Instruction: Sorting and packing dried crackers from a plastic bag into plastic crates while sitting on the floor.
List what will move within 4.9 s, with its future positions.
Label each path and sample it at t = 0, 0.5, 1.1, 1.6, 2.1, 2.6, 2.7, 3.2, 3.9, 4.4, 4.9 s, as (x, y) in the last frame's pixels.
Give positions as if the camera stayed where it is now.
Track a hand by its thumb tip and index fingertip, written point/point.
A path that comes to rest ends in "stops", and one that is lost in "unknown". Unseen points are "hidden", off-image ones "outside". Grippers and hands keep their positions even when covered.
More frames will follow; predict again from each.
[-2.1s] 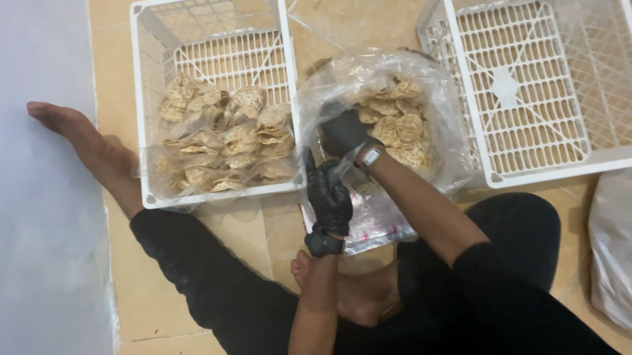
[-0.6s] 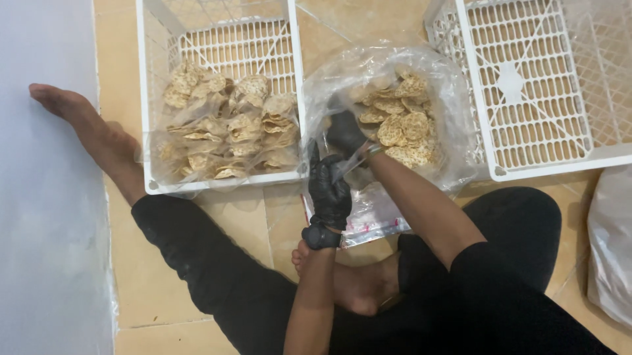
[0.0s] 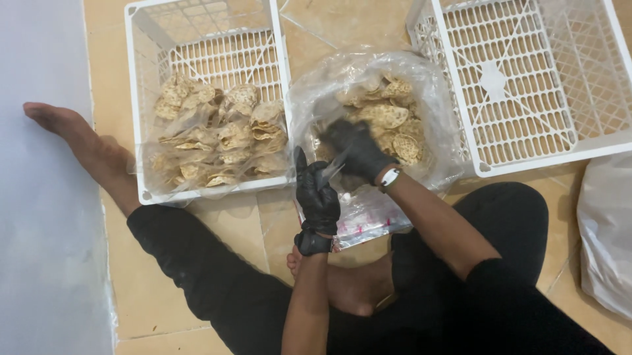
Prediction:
large clear plastic bag of crackers: (375, 124) (376, 119) (374, 120) (375, 120) (375, 126) (373, 126) (372, 126) (370, 136) (371, 132) (377, 132) (377, 132)
small clear plastic pouch: (332, 170) (331, 166) (331, 166) (335, 167) (336, 170) (361, 171) (364, 168) (340, 168) (338, 161) (364, 150) (362, 145)
left hand: (320, 182)/(325, 162) (320, 177)/(326, 161) (321, 178)/(325, 162) (320, 178)/(326, 164) (317, 176)/(320, 160) (351, 177)/(353, 165) (354, 175)/(353, 165) (329, 172)/(324, 167) (330, 174)/(327, 165) (346, 139)/(351, 130) (339, 119)/(335, 110)
right hand: (333, 157)/(333, 124) (314, 133)/(317, 124) (312, 125)/(318, 129) (340, 119)/(347, 110) (390, 118)/(405, 98) (371, 158)/(377, 134) (379, 153)/(378, 134) (399, 153)/(407, 139) (394, 142)/(395, 134) (364, 170)/(366, 140) (379, 147)/(383, 141)

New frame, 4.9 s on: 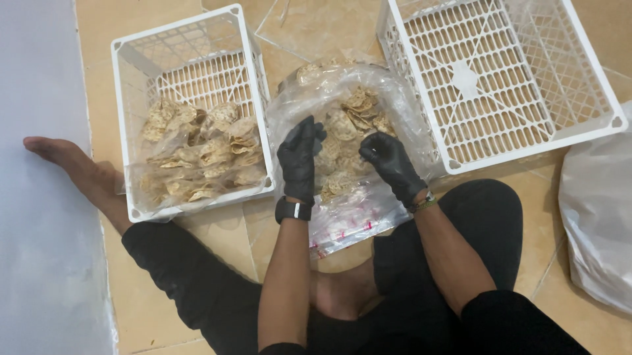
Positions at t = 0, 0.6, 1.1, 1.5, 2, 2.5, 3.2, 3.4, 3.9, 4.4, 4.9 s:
small clear plastic pouch: (338, 148) (342, 136) (351, 142) (355, 136) (358, 151) (366, 144) (367, 143) (365, 141) (364, 142) (357, 138) (348, 138)
left hand: (312, 125)/(309, 117) (345, 144)/(333, 140) (354, 152)/(346, 153) (376, 157)/(361, 143) (356, 148)/(352, 144) (351, 147)/(347, 143) (367, 158)/(366, 157) (365, 158)/(363, 159) (370, 161)/(364, 164) (348, 161)/(349, 155) (342, 158)/(338, 156)
right hand: (356, 150)/(360, 143) (361, 144)/(353, 148) (369, 140)/(372, 140) (359, 139)/(370, 131) (357, 147)/(366, 136) (368, 147)/(380, 164) (370, 142)/(369, 130) (359, 155)/(363, 137) (382, 129)/(376, 129) (357, 151)/(368, 125) (347, 166)/(337, 156)

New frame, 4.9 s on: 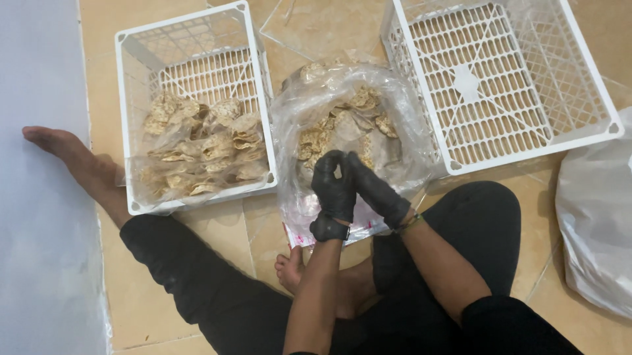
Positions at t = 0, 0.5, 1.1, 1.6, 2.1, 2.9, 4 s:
small clear plastic pouch: (352, 138) (357, 141) (359, 139) (328, 172) (319, 163) stops
round speckled cracker: hidden hidden hidden hidden (343, 178) (339, 158) (361, 157)
left hand: (345, 157)/(341, 155) (350, 162)/(352, 164) (356, 167)/(339, 151) (312, 151)/(320, 145) (291, 155)/(301, 150) (299, 156)/(310, 150) (297, 160)/(308, 155)
right hand: (349, 165)/(340, 155) (359, 149)/(345, 144) (375, 138)/(365, 120) (322, 197)/(320, 180) (343, 187)/(347, 165) (359, 164)/(345, 154) (382, 161)/(376, 147)

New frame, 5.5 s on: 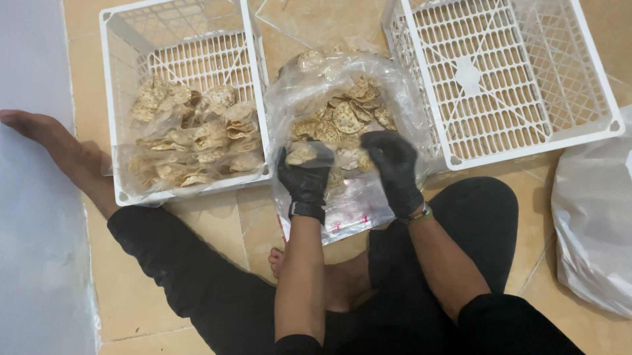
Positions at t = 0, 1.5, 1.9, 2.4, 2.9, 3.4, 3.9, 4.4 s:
round speckled cracker: hidden hidden hidden hidden (321, 157) (314, 169) (313, 159) (313, 161)
left hand: (282, 146)/(298, 139) (282, 148)/(300, 144) (288, 149)/(304, 148) (293, 144)/(307, 143) (289, 148)/(311, 137) (294, 146)/(305, 141) (295, 146)/(309, 137) (293, 144)/(309, 147)
right hand: (361, 145)/(367, 140) (331, 178)/(331, 150) (331, 185)/(336, 165) (329, 189)/(335, 161) (328, 179)/(332, 166) (323, 179)/(323, 165) (322, 176)/(333, 159) (330, 168)/(333, 160)

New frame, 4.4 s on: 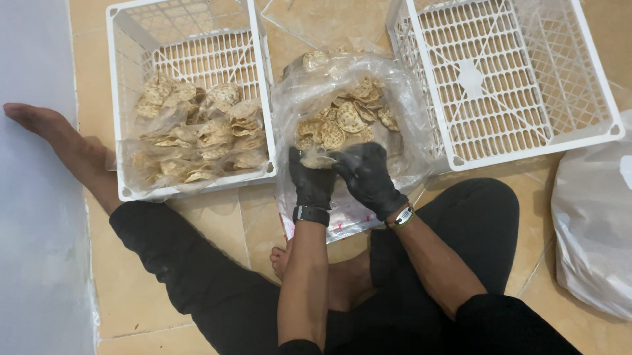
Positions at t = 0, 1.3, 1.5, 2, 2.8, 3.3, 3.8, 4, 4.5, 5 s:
small clear plastic pouch: (321, 160) (331, 167) (329, 167) (328, 165) (322, 156) (320, 154) (324, 156) (321, 158) stops
round speckled cracker: hidden hidden hidden hidden hidden hidden (370, 133) (334, 149) (310, 154) hidden
left hand: (296, 142)/(312, 146) (299, 155)/(318, 145) (299, 149)/(314, 142) (301, 147)/(318, 144) (283, 147)/(302, 141) (287, 141)/(312, 139) (279, 144)/(301, 148) (284, 141)/(306, 141) (290, 146)/(307, 135) (288, 146)/(298, 146)
right hand: (333, 167)/(336, 159) (337, 175)/(334, 157) (336, 174)/(334, 155) (336, 168)/(338, 168) (363, 156)/(364, 143) (358, 162)/(361, 142) (392, 135)/(388, 129) (352, 150)/(346, 150) (382, 131)/(376, 127) (335, 173)/(341, 155)

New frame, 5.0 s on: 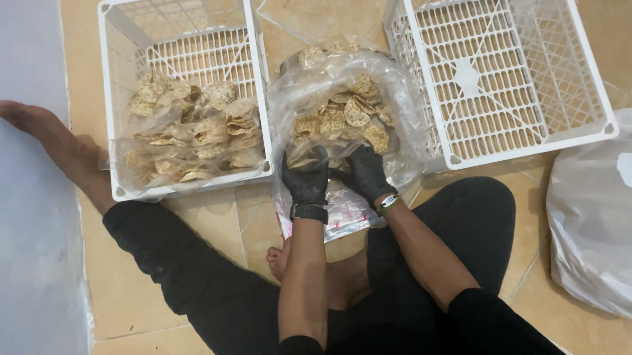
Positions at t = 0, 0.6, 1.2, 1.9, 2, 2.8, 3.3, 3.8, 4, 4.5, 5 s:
round speckled cracker: hidden (363, 121) (342, 140) (319, 152) (319, 153) hidden hidden hidden hidden hidden hidden
left hand: (284, 146)/(295, 146) (283, 148)/(296, 147) (283, 144)/(301, 141) (296, 141)/(315, 138) (297, 142)/(316, 140) (294, 141)/(315, 138) (291, 141)/(312, 137) (288, 140)/(303, 147) (283, 145)/(288, 149) (281, 158)/(286, 155) (281, 150)/(286, 157)
right hand: (332, 173)/(338, 154) (371, 142)/(364, 126) (361, 138)/(355, 130) (330, 164)/(332, 162) (332, 164)/(332, 158) (333, 166)/(335, 161) (323, 182)/(332, 176) (324, 181)/(329, 171) (368, 134)/(371, 129) (346, 160)/(343, 154) (368, 131)/(381, 127)

